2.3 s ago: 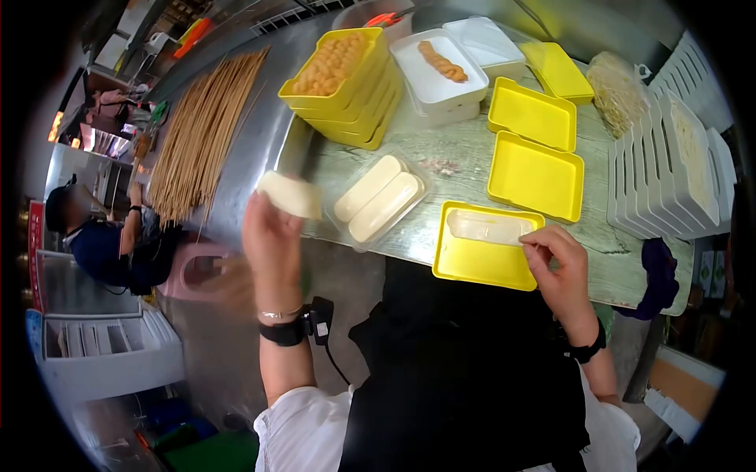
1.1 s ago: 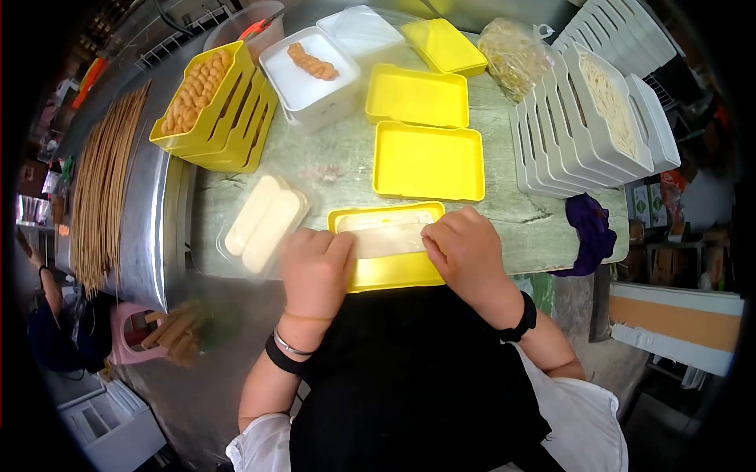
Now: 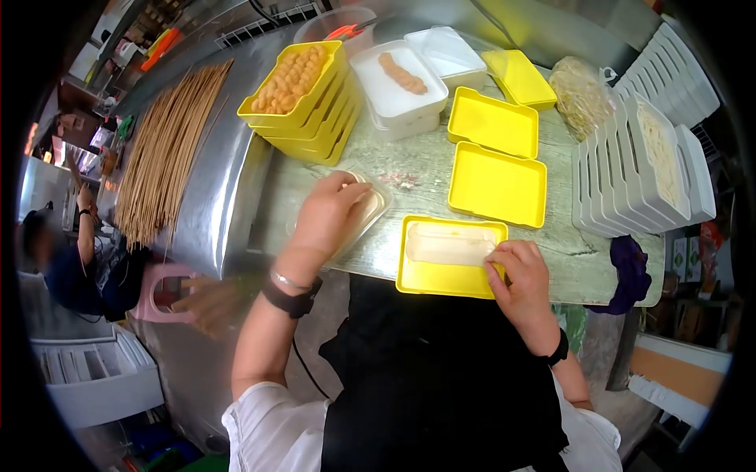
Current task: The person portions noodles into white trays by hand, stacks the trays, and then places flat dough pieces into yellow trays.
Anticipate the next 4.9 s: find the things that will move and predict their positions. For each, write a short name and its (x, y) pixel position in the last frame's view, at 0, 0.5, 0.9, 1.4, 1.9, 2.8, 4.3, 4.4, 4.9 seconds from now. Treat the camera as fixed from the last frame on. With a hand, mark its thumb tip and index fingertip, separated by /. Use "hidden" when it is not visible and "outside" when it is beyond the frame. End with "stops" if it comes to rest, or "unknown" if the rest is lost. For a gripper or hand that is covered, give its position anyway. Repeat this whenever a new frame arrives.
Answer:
flat oblong dough piece: hidden (355, 222) (349, 223) (320, 235) (340, 237) (452, 264) stops
flat oblong dough piece: hidden hidden hidden hidden hidden (341, 208) (351, 182) (352, 182) (336, 190)
left hand: (358, 202)/(364, 189) (364, 200)/(364, 194) (351, 207)/(351, 196) (292, 246)/(302, 230) (317, 242)/(316, 223) (414, 263)/(419, 257) (356, 195)/(343, 188) (351, 191)/(339, 186) (325, 178)/(318, 180)
right hand: (492, 265)/(496, 260) (496, 265)/(500, 261) (495, 265)/(500, 259) (497, 267)/(501, 260) (429, 295)/(419, 236) (490, 266)/(494, 265) (499, 267)/(501, 261) (501, 269)/(504, 261) (501, 275)/(505, 269)

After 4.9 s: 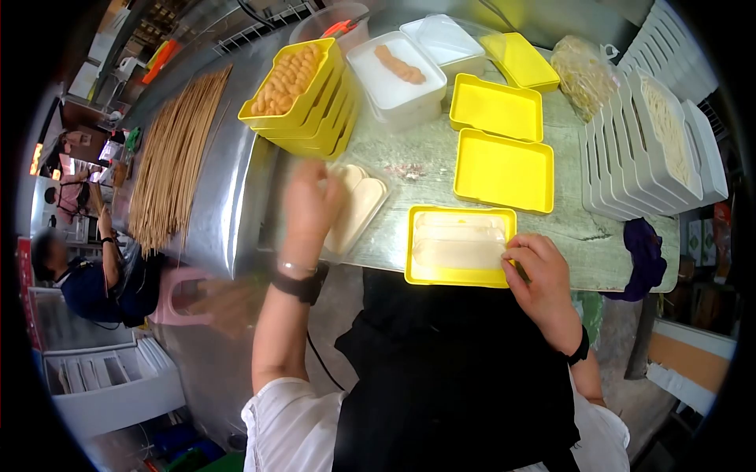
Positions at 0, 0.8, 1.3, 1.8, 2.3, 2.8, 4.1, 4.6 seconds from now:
yellow plastic tray: (461, 245) (461, 245) (461, 245) (461, 245) (463, 245) (466, 243) (543, 186) (543, 186)
yellow plastic tray: (504, 171) (504, 171) (504, 171) (504, 171) (503, 169) (533, 164) (448, 244) (446, 243)
flat oblong dough piece: (459, 234) (459, 234) (459, 234) (459, 234) (464, 234) (467, 232) (544, 179) (544, 179)
flat oblong dough piece: (458, 254) (458, 254) (458, 254) (458, 254) (463, 250) (466, 249) (541, 190) (541, 190)
flat oblong dough piece: (339, 185) (431, 224) (461, 267) (460, 264) (464, 264) (468, 264) (537, 204) (537, 204)
left hand: (328, 174)/(322, 176) (376, 214)/(379, 195) (426, 263)/(428, 258) (424, 260)/(426, 254) (423, 293)/(417, 284) (420, 288)/(414, 283) (326, 244)/(310, 198) (363, 201)/(367, 189)
right hand: (509, 263)/(513, 256) (475, 232)/(468, 218) (499, 268)/(504, 262) (500, 268)/(506, 263) (534, 223)/(539, 211) (559, 231)/(565, 225) (486, 290)/(489, 283) (481, 290)/(483, 281)

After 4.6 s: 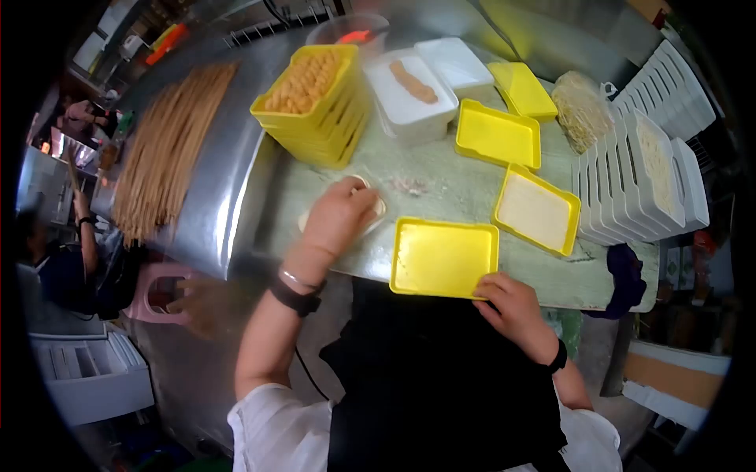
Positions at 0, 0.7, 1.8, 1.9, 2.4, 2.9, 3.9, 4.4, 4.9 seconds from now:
flat oblong dough piece: (369, 212) (363, 217) (447, 251) (447, 254) (449, 237) stops
flat oblong dough piece: hidden hidden hidden hidden hidden (341, 200) (358, 183) (295, 197) (413, 222)
left hand: (368, 212)/(374, 200) (360, 208)/(364, 199) (395, 240)/(394, 230) (406, 250)/(409, 242) (412, 238)/(416, 235) (412, 237)/(412, 238) (362, 190)/(349, 187) (269, 188)/(278, 184) (361, 205)/(377, 189)
right hand: (478, 304)/(481, 295) (482, 307)/(486, 300) (485, 254)/(486, 235) (483, 262)/(486, 250) (488, 246)/(491, 249) (489, 245)/(492, 248) (491, 261)/(496, 259) (492, 276)/(498, 275) (449, 236)/(436, 219)

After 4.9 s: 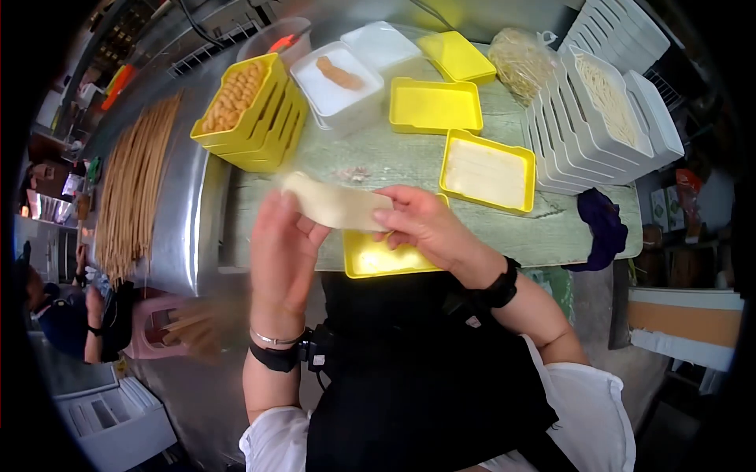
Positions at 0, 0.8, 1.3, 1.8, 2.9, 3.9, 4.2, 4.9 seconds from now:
flat oblong dough piece: (338, 205) (395, 228) stops
flat oblong dough piece: hidden (298, 197) (298, 197) (309, 198) (250, 209) (394, 241) stops
left hand: (283, 200)/(297, 181) (360, 233)/(359, 229) (319, 211)/(317, 204) (307, 193)/(305, 184) (235, 223)/(237, 197) (360, 246)/(361, 242) (361, 245)/(361, 242) (351, 238)/(348, 236)
right hand: (378, 212)/(367, 199) (432, 226)/(435, 224) (435, 226)/(437, 213) (449, 235)/(451, 222) (364, 252)/(356, 220) (435, 242)/(439, 241) (439, 236)/(444, 241) (434, 240)/(436, 232)

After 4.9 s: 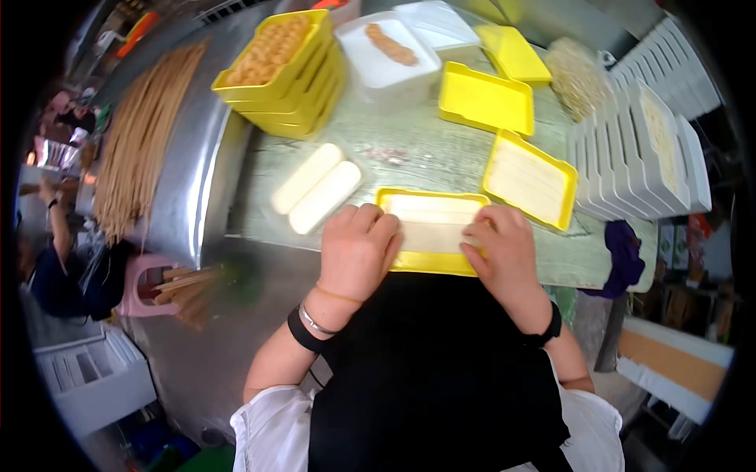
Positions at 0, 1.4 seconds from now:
flat oblong dough piece: (306, 178) (318, 161)
left hand: (383, 228)/(382, 226) (312, 147)/(305, 148)
right hand: (472, 244)/(476, 237) (493, 260)/(499, 253)

